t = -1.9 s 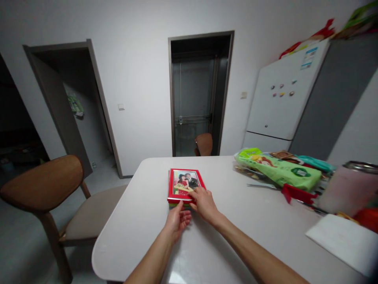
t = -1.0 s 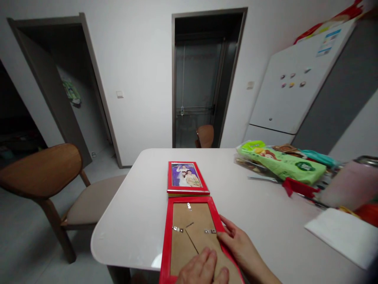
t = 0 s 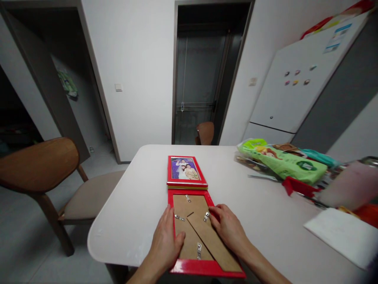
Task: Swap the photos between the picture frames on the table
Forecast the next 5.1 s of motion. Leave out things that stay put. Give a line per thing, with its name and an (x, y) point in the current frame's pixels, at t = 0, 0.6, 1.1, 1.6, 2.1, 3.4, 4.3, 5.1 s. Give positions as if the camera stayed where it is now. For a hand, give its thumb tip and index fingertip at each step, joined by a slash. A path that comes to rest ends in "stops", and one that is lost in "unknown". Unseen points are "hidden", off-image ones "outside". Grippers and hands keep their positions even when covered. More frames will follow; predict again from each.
large red picture frame: (196, 229) (193, 227) (194, 227) (194, 226) (200, 229) (210, 231) stops
brown backing board of the large red frame: (195, 226) (190, 225) (192, 223) (194, 223) (196, 219) (145, 223) stops
photo of couple with red dress: hidden hidden hidden hidden hidden (201, 214) (177, 228) (186, 219)
left hand: (180, 232)/(173, 207) (175, 228)/(173, 207) (175, 229)/(173, 208) (175, 228)/(173, 207) (179, 217)/(176, 206) (205, 218)/(194, 187) (158, 239)/(159, 215) (172, 223)/(168, 209)
right hand: (211, 212)/(207, 209) (189, 201)/(185, 196) (183, 215)/(179, 214) (198, 243)/(192, 232) (201, 229)/(193, 211) (219, 215)/(220, 194) (213, 218)/(210, 207) (203, 211)/(195, 207)

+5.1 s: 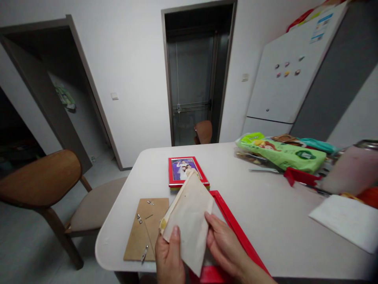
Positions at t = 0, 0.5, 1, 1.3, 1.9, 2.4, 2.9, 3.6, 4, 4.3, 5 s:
large red picture frame: (219, 230) (219, 230) (219, 230) (219, 230) (219, 230) (209, 227) (206, 226) (207, 231) (207, 227) (205, 229) (201, 230)
brown backing board of the large red frame: (148, 227) (148, 227) (148, 227) (151, 229) (168, 226) (209, 225) (207, 224) (207, 230) (206, 226) (204, 228) (197, 226)
photo of couple with red dress: (189, 221) (213, 227) (208, 228) (210, 227) (212, 226) hidden hidden hidden hidden hidden hidden
left hand: (175, 226)/(171, 212) (197, 262)/(194, 231) (200, 265)/(198, 233) (154, 270)/(150, 232) (170, 262)/(164, 229) (213, 260)/(203, 232) (217, 283)/(200, 236) outside/(199, 237) (209, 283)/(198, 236) outside/(196, 236) outside/(193, 242)
right hand: (204, 211)/(198, 208) (218, 208)/(212, 202) (215, 210)/(217, 202) (191, 227)/(188, 214) (193, 249)/(178, 222) (232, 248)/(219, 229) (220, 221)/(215, 215) (229, 226)/(219, 217) (221, 267)/(207, 258) (214, 264)/(203, 255) (198, 230)/(189, 222)

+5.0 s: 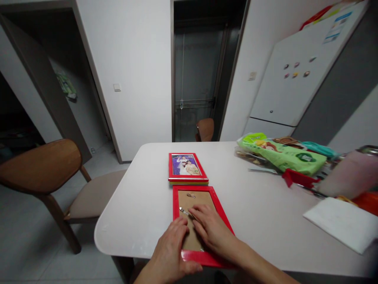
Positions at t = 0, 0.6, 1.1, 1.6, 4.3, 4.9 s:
large red picture frame: (200, 221) (201, 223) (199, 224) (204, 221) (256, 203) (256, 203)
smaller red picture frame: (186, 166) (186, 166) (186, 166) (186, 166) (201, 224) (193, 221)
brown backing board of the smaller red frame: hidden hidden hidden hidden (201, 221) (192, 219)
left hand: (201, 274)/(190, 232) (204, 278)/(191, 238) (202, 279)/(190, 246) (223, 252)/(231, 237) (187, 216)/(183, 195) (173, 220)/(169, 198)
right hand: (195, 222)/(187, 214) (188, 208)/(183, 208) (191, 189)/(194, 191) (232, 205)/(225, 206) unknown

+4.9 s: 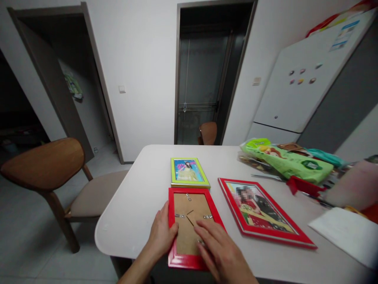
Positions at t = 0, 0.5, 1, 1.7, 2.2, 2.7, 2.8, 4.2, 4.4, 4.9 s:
smaller red picture frame: (195, 224) (196, 224) (195, 224) (195, 224) (197, 224) (195, 223) (196, 225) (203, 232) (203, 227) (205, 227)
brown backing board of the smaller red frame: (194, 222) (194, 222) (193, 222) (193, 222) (196, 222) (194, 222) (194, 222) (140, 220) stops
purple wedding photo: hidden hidden hidden hidden hidden hidden hidden (198, 221) (189, 201) (176, 223)
left hand: (174, 222)/(171, 200) (174, 222)/(172, 200) (174, 223)/(171, 201) (178, 226)/(183, 214) (184, 240)/(193, 242) (177, 228)/(173, 211) (178, 227)/(174, 211) (222, 229)/(207, 194) (192, 210)/(184, 184) (154, 219)/(154, 203)
right hand: (200, 243)/(192, 228) (210, 212)/(205, 211) (190, 199)/(186, 198) (187, 210)/(184, 207) (198, 215)/(192, 212) (206, 237)/(200, 220) (207, 234)/(201, 217) (215, 209)/(219, 194) (216, 210)/(218, 196) (220, 213)/(218, 205)

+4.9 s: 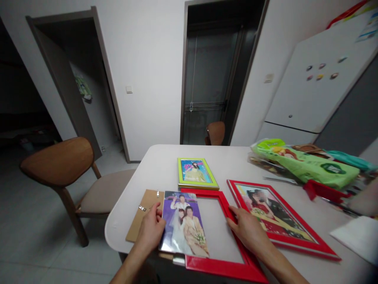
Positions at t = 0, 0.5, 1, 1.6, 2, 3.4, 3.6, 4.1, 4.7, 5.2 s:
brown backing board of the smaller red frame: (149, 216) (149, 216) (149, 216) (149, 216) (149, 216) (178, 218) (207, 226) (213, 223) (212, 222) (212, 220)
purple wedding photo: (184, 223) (185, 222) (184, 218) (216, 223) (215, 225) (215, 220) hidden hidden hidden hidden
left hand: (161, 219)/(161, 203) (167, 227)/(170, 209) (190, 253)/(193, 219) (196, 228)/(190, 208) (201, 257)/(199, 227) (166, 248)/(168, 218) (198, 265)/(194, 228) (209, 257)/(203, 233) (220, 280)/(204, 233) (218, 280)/(204, 233)
right hand: (230, 215)/(228, 207) (213, 216)/(210, 206) (195, 210)/(188, 203) (226, 208)/(217, 199) (225, 210)/(217, 202) (194, 246)/(187, 218) (224, 254)/(217, 231) (228, 241)/(221, 230) (230, 221)/(225, 222) (226, 264)/(212, 256)

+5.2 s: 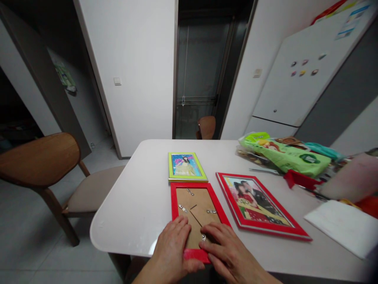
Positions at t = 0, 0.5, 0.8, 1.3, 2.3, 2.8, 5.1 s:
smaller red picture frame: (198, 219) (198, 220) (196, 220) (198, 221) (269, 201) (272, 199) (261, 201)
brown backing board of the smaller red frame: (197, 216) (197, 217) (196, 217) (196, 219) (236, 194) hidden hidden
lime green picture frame: (185, 166) (185, 166) (185, 166) (185, 166) (185, 166) (185, 166) (193, 226)
left hand: (204, 272)/(192, 228) (205, 275)/(192, 230) (205, 274)/(192, 230) (200, 272)/(191, 242) (255, 248)/(238, 222) (249, 223)/(240, 197) (171, 218)/(167, 196)
right hand: (212, 257)/(199, 249) (190, 214)/(182, 211) (187, 218)/(182, 218) (190, 188)/(191, 190) (227, 217)/(208, 207) (280, 194)/(276, 188) (169, 261)/(164, 257)

